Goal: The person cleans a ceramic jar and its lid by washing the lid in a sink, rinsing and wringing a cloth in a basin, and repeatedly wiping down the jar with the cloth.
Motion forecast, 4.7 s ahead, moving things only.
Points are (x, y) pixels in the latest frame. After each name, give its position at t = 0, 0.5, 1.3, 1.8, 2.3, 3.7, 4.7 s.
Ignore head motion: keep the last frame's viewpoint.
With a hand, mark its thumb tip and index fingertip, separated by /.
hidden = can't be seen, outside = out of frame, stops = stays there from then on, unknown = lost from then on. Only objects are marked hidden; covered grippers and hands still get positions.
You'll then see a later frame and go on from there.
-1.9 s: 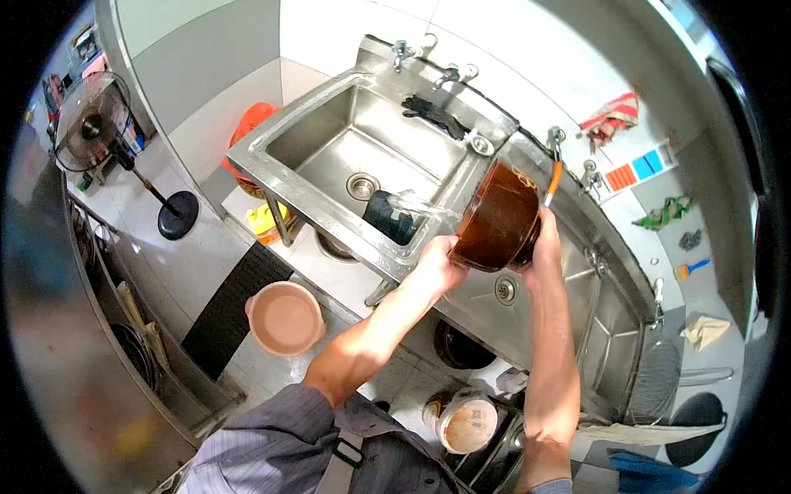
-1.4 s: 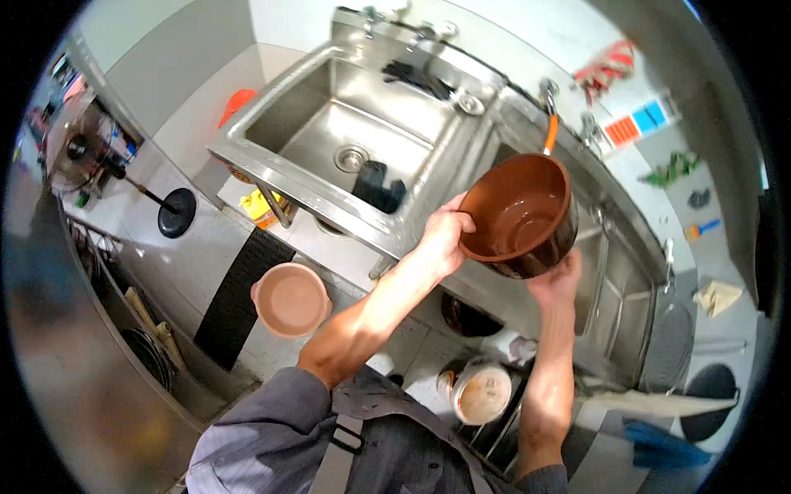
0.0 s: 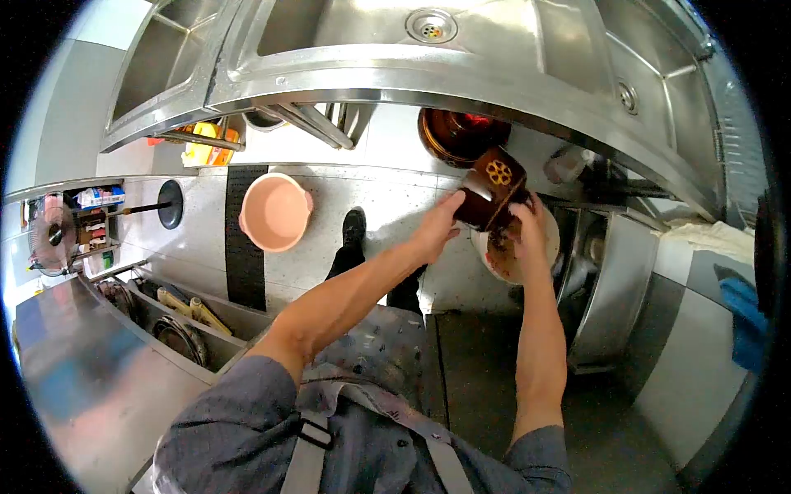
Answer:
brown ceramic bowl-shaped lid: (491, 189) (466, 139) (440, 127) (450, 126) (461, 128) (466, 121) (472, 119)
brown ceramic jar: (460, 133) (460, 133) (460, 133) (460, 133) (460, 133) (447, 153) (455, 152)
left hand: (456, 191)/(459, 198) (458, 160)/(459, 153) (430, 155)/(427, 148) (444, 150)/(439, 134) (442, 136)/(435, 108) (429, 110)/(436, 119) (442, 116)/(447, 119)
right hand: (514, 204)/(531, 191) (475, 135)/(493, 119) (461, 117)/(479, 109) (463, 120)/(475, 113) (458, 119)/(475, 109) (504, 148)/(489, 153) (505, 142)/(497, 146)

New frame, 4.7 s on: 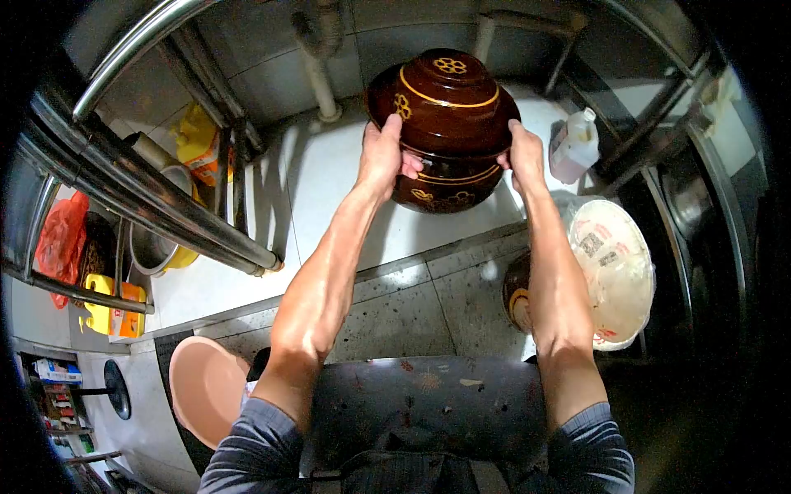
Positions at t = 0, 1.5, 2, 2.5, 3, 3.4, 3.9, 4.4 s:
brown ceramic bowl-shaped lid: (446, 99) (468, 85) (473, 77) hidden hidden hidden hidden hidden
brown ceramic jar: (445, 175) (458, 155) (451, 118) (451, 118) (451, 118) (451, 118) hidden hidden
left hand: (394, 114)/(405, 124) (420, 102)/(417, 102) (371, 224)/(361, 218) (141, 410)/(150, 406) outside unknown
right hand: (513, 121)/(502, 138) (539, 119)/(528, 134) (542, 172)/(537, 157) outside/(367, 458) unknown

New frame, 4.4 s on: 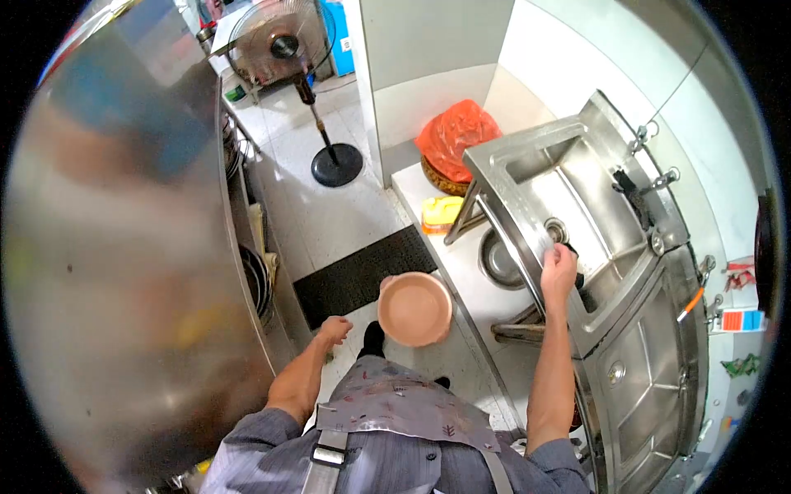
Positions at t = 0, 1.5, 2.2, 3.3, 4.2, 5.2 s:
red plastic bag: (456, 136) (469, 144) (481, 125) (520, 38) (690, 317) (646, 321)
left hand: (352, 324)/(349, 325) (458, 124)/(460, 109) (478, 83)/(476, 87) outside (639, 143)/(667, 139) (400, 165)/(398, 166)
right hand: (550, 251)/(556, 246) (521, 191)/(524, 190) (523, 189)/(526, 188) (546, 76)/(598, 90) (702, 355)/(708, 353) (569, 224)/(579, 223)

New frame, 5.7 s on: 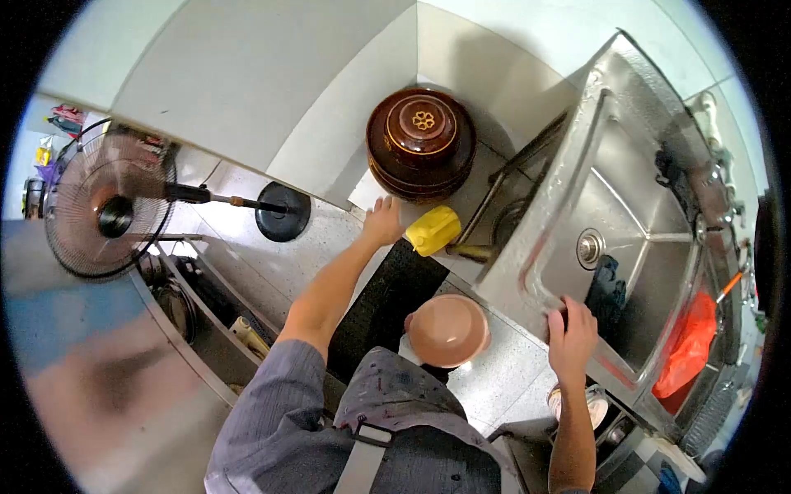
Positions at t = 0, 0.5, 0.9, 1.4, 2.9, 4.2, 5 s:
yellow detergent jug: (433, 231) (433, 231) (433, 231) (436, 229) (321, 259) stops
left hand: (402, 230)/(395, 199) (412, 190)/(414, 175) (420, 194)/(420, 189) (422, 220)/(416, 211) (327, 258)/(317, 254) (358, 386)/(348, 378) (371, 212)/(366, 210)
right hand: (555, 313)/(566, 300) (561, 315)/(566, 302) (562, 316)/(567, 304) (562, 316)/(566, 304) (580, 342)/(592, 331) (602, 340)/(603, 327) (449, 96)/(458, 69)

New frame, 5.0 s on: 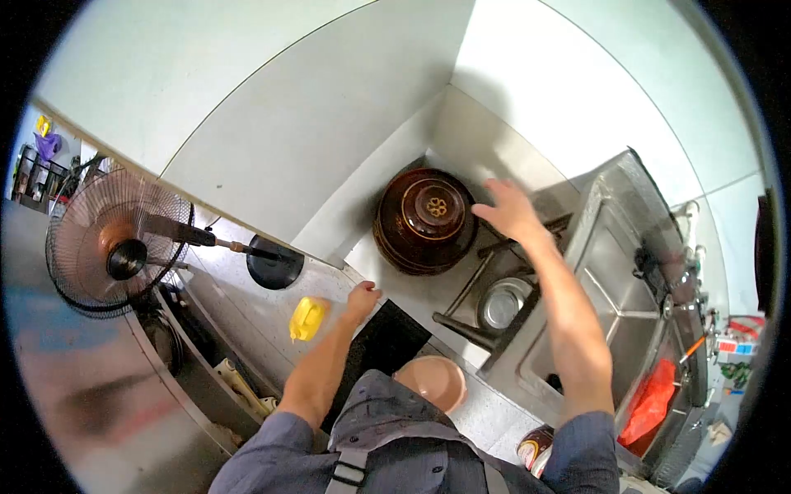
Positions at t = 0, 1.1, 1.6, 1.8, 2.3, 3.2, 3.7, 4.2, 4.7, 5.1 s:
brown ceramic bowl-shaped lid: (433, 209) (429, 209) (431, 209) (430, 209) (432, 212) (428, 202) (578, 231) (682, 410) (618, 358) (641, 363)
left hand: (381, 290)/(375, 286) (393, 216)/(403, 232) (389, 216)/(408, 229) (391, 218)/(411, 226) (395, 219)/(403, 230) (391, 214)/(410, 216) (453, 167)/(472, 156) (667, 348)/(666, 342) (629, 339)/(628, 336) (621, 319)/(621, 316)
right hand: (478, 209)/(488, 180) (426, 222)/(425, 185) (424, 223)/(427, 187) (425, 226)/(427, 189) (431, 232)/(432, 194) (443, 223)/(441, 180) (560, 233)/(596, 163) (655, 383)/(693, 347) (617, 363)/(612, 338) (570, 373)/(576, 355)

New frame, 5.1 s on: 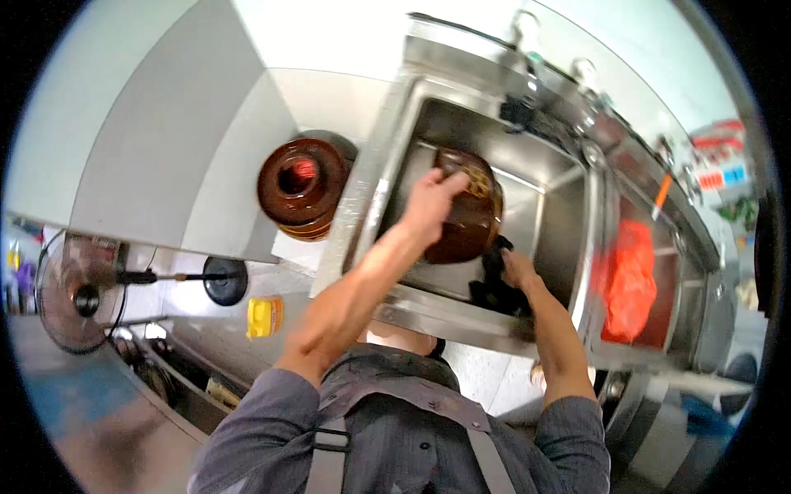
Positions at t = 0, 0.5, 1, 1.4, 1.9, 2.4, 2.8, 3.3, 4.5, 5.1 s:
brown ceramic bowl-shaped lid: (462, 206) (529, 224) (543, 234) (505, 222) (499, 246) stops
dark blue cloth: (498, 279) (574, 273) (576, 299) (564, 301) (561, 302) (546, 253) (545, 214) (542, 192) (552, 176) (536, 189)
left hand: (466, 177)/(469, 174) (492, 174)/(500, 178) (501, 183)/(515, 191) (457, 174)/(458, 187) (462, 169)/(451, 181) (514, 212)/(502, 224) (546, 172)/(546, 179) (551, 163)/(553, 171) (560, 170)/(559, 180) (531, 160)/(538, 162)
right hand: (505, 277)/(505, 255) (590, 294)/(600, 269) (588, 313)/(601, 290) (583, 318)/(595, 293) (577, 316)/(590, 291) (577, 267)/(585, 237) (535, 223)/(565, 202) (567, 167)/(554, 165) (543, 163)/(552, 158) (544, 160)/(541, 163)

